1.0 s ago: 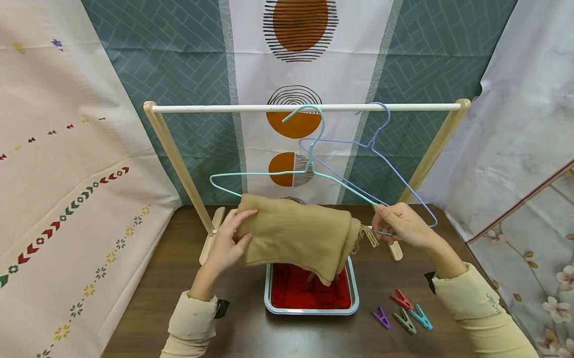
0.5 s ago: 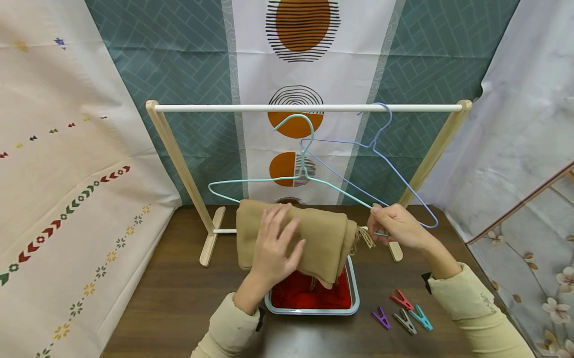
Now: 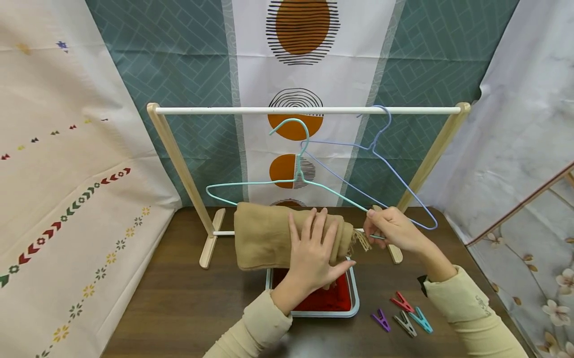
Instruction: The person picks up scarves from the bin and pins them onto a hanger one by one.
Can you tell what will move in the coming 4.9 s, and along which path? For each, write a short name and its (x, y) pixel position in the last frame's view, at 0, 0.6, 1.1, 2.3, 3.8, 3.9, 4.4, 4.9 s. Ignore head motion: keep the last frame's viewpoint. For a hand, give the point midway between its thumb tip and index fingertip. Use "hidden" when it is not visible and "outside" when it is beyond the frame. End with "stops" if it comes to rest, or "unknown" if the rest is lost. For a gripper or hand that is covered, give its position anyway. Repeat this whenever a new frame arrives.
mint green hanger: (299, 180) (295, 179) (294, 179) (286, 187) (295, 175) (298, 173) (300, 178) (295, 185)
tan fringed scarf: (292, 239) (288, 240) (290, 233) (289, 245) (289, 228) (291, 226) (295, 243) (295, 247)
left hand: (345, 242) (329, 222) (334, 245) (341, 223) (329, 242) (324, 240) (306, 221) (323, 230)

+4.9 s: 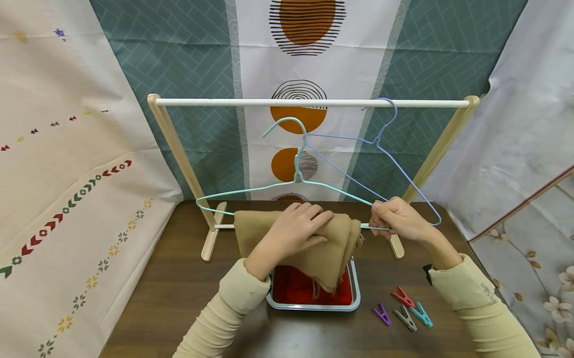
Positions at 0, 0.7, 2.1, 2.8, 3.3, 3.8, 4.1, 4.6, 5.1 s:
mint green hanger: (298, 180) (294, 185) (320, 171) (326, 183) (329, 182) (324, 167) (326, 165) stops
tan fringed scarf: (298, 243) (298, 244) (312, 240) (316, 251) (314, 249) (315, 238) stops
left hand: (325, 226) (326, 227) (227, 192) (249, 200) (247, 198) (241, 188) stops
right hand: (378, 217) (374, 220) (397, 212) (396, 224) (393, 219) (408, 230) (403, 249) (396, 278) (393, 291)

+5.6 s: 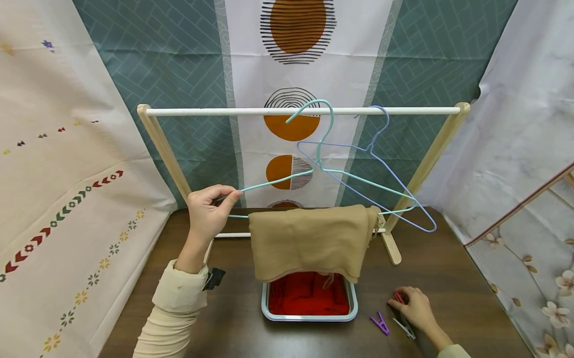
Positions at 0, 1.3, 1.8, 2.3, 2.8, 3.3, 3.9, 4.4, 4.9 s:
mint green hanger: (318, 169) (320, 173) (323, 176) (328, 177) (331, 177) (333, 178) (337, 178) stops
tan fringed scarf: (311, 242) (311, 242) (313, 245) (316, 247) (318, 247) (320, 248) (322, 248) stops
red clothespin: (399, 297) (395, 248) (390, 243) (368, 234) (340, 225) (311, 220) (289, 219) (278, 220) (280, 221)
left hand: (236, 194) (239, 198) (243, 200) (247, 201) (251, 203) (253, 203) stops
right hand: (390, 298) (394, 245) (393, 237) (368, 225) (338, 215) (310, 211) (285, 210) (270, 212) (272, 214)

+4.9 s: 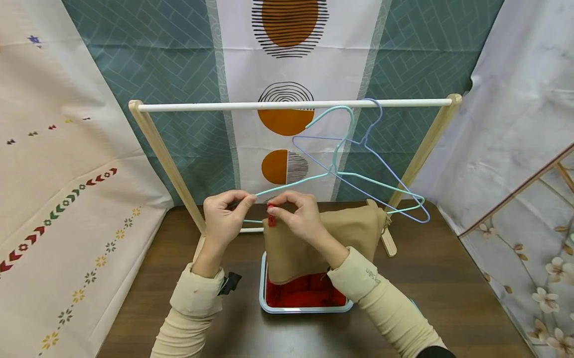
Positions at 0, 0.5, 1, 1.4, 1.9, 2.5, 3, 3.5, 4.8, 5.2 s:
mint green hanger: (332, 172) (335, 175) (334, 178) (331, 178) (329, 178) (321, 176) (318, 174) stops
tan fringed scarf: (319, 243) (321, 245) (321, 245) (319, 243) (317, 244) (310, 243) stops
red clothespin: (272, 215) (273, 213) (276, 211) (274, 211) (271, 211) (263, 209) stops
left hand: (251, 198) (255, 202) (255, 203) (254, 204) (251, 205) (243, 203) (241, 201) stops
right hand: (266, 208) (269, 209) (272, 209) (278, 203) (299, 217) (342, 230) (372, 240) (382, 254) (366, 310) (367, 305)

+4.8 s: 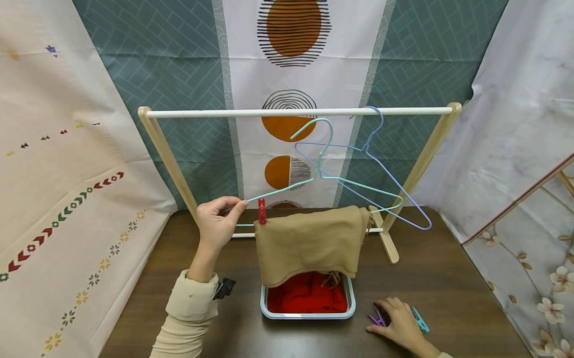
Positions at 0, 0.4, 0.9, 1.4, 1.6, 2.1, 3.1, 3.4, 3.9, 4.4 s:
mint green hanger: (318, 176) (317, 177) (317, 178) (318, 180) (318, 180) (318, 181) (318, 184) (317, 185) (317, 187) (318, 190)
tan fringed scarf: (309, 243) (309, 244) (309, 244) (309, 247) (309, 247) (310, 247) (307, 251) (306, 252) (306, 255) (309, 258)
purple clothespin: (378, 319) (377, 312) (377, 284) (389, 244) (390, 236) (377, 224) (364, 219) (362, 222) (360, 225) (365, 231)
right hand: (368, 317) (369, 312) (371, 284) (386, 250) (387, 240) (382, 221) (387, 213) (382, 205) (376, 213) (384, 219)

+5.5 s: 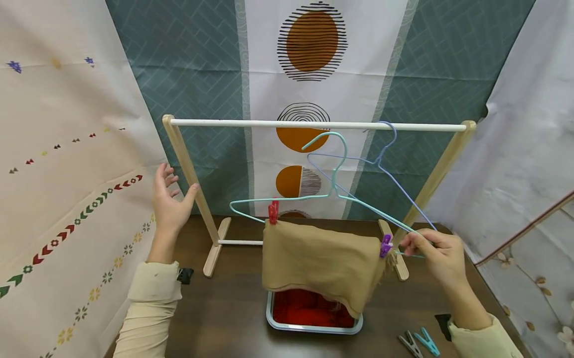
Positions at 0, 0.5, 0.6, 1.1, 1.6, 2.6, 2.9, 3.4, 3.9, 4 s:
mint green hanger: (333, 195) (329, 189) (327, 188) (310, 179) (281, 152) (237, 147) (225, 150) (220, 157) (217, 161) (217, 161)
tan fringed scarf: (323, 264) (319, 257) (318, 257) (303, 252) (281, 227) (255, 214) (246, 213) (240, 213) stops
red clothespin: (274, 212) (270, 204) (269, 204) (256, 196) (239, 170) (216, 168) (209, 171) (208, 172) stops
purple clothespin: (386, 246) (381, 243) (380, 242) (364, 236) (333, 213) (286, 195) (274, 194) (267, 199) (263, 205) (263, 206)
left hand: (178, 173) (176, 158) (178, 156) stops
right hand: (406, 239) (403, 239) (402, 238) (385, 230) (350, 207) (291, 187) (279, 186) (270, 192) (264, 200) (265, 202)

